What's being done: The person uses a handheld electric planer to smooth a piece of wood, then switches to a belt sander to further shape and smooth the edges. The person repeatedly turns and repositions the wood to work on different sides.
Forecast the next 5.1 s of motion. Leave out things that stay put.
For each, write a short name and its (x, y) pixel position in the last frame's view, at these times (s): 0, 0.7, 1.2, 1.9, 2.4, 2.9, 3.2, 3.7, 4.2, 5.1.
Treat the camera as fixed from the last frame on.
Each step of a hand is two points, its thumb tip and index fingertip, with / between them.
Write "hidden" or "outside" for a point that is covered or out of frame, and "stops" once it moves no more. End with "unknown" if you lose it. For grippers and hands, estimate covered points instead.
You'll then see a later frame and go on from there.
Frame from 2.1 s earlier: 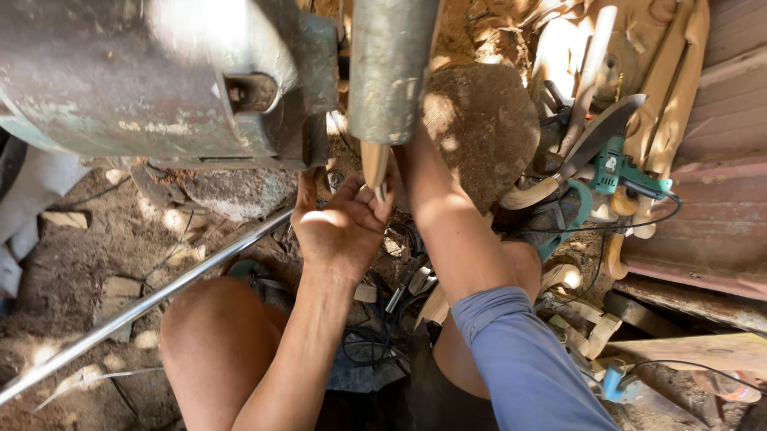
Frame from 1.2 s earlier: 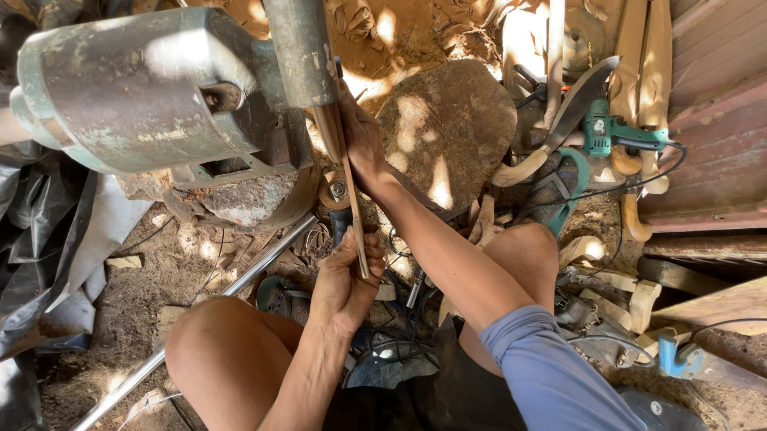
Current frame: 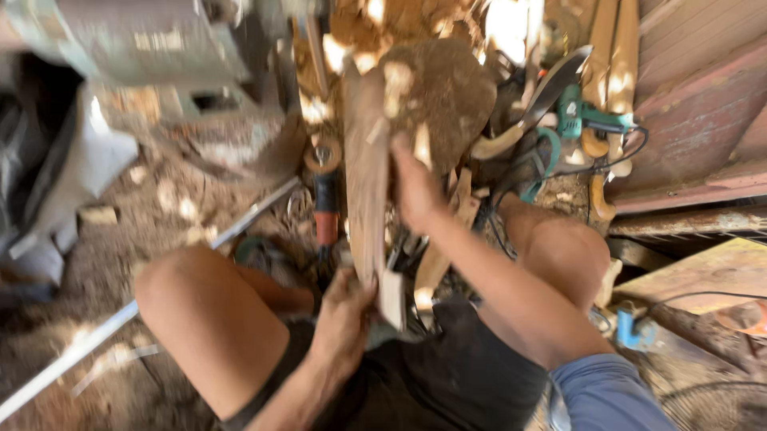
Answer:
flat curved wooden board: (367, 186) (430, 110) (424, 103) (426, 126) (409, 115) (397, 112) (361, 93) (336, 82) (346, 96) (343, 99)
left hand: (374, 275)/(374, 264) (384, 219)/(389, 201) (374, 213)/(384, 203) (401, 233)/(411, 206) (405, 204)/(417, 194) (398, 197)/(407, 195) (362, 186)/(371, 177) (303, 135)/(330, 122) (278, 106)/(338, 92) (312, 115)/(342, 102)
right hand: (402, 130)/(382, 133) (460, 112)/(452, 86) (457, 112)/(457, 83) (476, 85)/(436, 70) (434, 90)/(401, 95) (422, 90)/(393, 105) (373, 73)/(359, 84) (343, 51)/(336, 56) (343, 17)/(334, 20) (341, 34)/(331, 27)

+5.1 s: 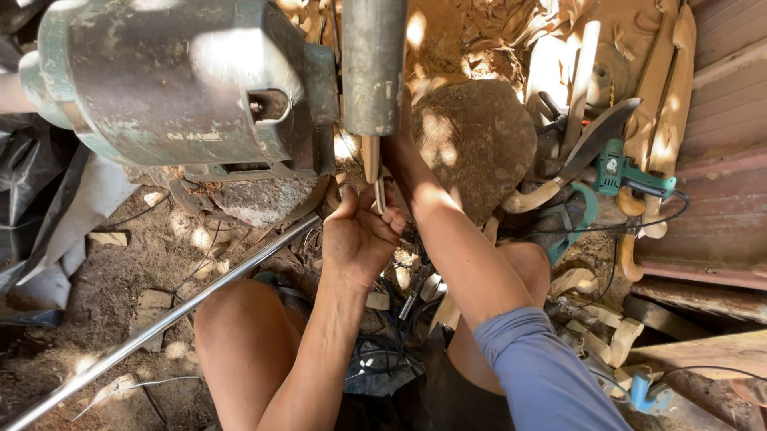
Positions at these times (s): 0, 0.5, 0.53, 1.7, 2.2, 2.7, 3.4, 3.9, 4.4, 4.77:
flat curved wooden board: (376, 162) (379, 207) (384, 202) (374, 237) (378, 290) (383, 251) (399, 270) (465, 267) (488, 264) (481, 270)
left hand: (344, 188)/(379, 183) (378, 284)/(385, 285) (380, 291)/(388, 290) (403, 283)/(384, 248) (412, 364)/(388, 318) (411, 292)/(394, 262) (423, 364)/(362, 317) (392, 369)/(370, 318) (440, 357)/(397, 300) (425, 303)/(426, 252)
right hand: (380, 84)/(368, 72) (404, 120)/(377, 113) (411, 121)/(383, 116) (382, 115)/(359, 118) (379, 184)/(381, 160) (392, 145)/(366, 130) (441, 200)/(423, 206) (506, 286)/(510, 233) (517, 290)/(526, 244) (460, 339)/(485, 318)

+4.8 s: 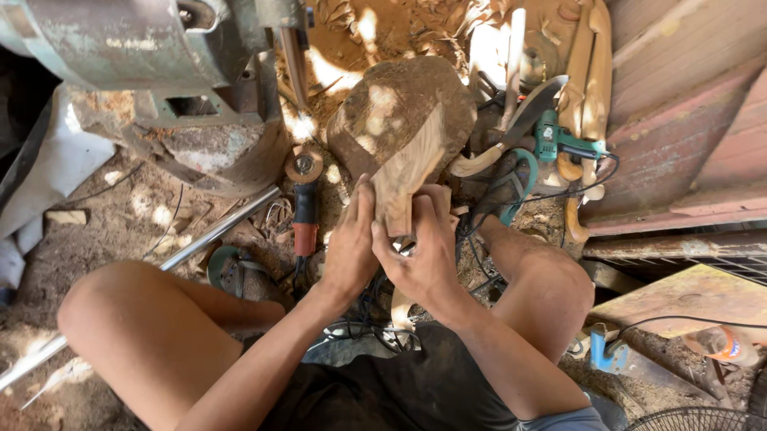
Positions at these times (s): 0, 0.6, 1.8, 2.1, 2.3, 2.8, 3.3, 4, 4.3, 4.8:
flat curved wooden board: (405, 177) (393, 187) (418, 157) (413, 163) (412, 160) (416, 146) (429, 129) (457, 127) (470, 112) (447, 107)
left hand: (367, 230)/(362, 177) (382, 229)/(358, 178) (390, 226)/(397, 206) (388, 210)/(397, 199) (376, 191)/(408, 182) (372, 199)/(406, 189) (398, 242)/(377, 205) (455, 346)/(451, 350) (605, 412)/(569, 397) (400, 223)/(399, 200)
right hand: (380, 224)/(399, 200) (365, 245)/(381, 217) (441, 161)/(438, 147) (441, 156)/(433, 145) (431, 168)/(413, 166) (421, 171)/(398, 159) (416, 169)/(441, 154) (462, 142)/(476, 119) (477, 147)/(486, 120) (449, 150)/(457, 134)

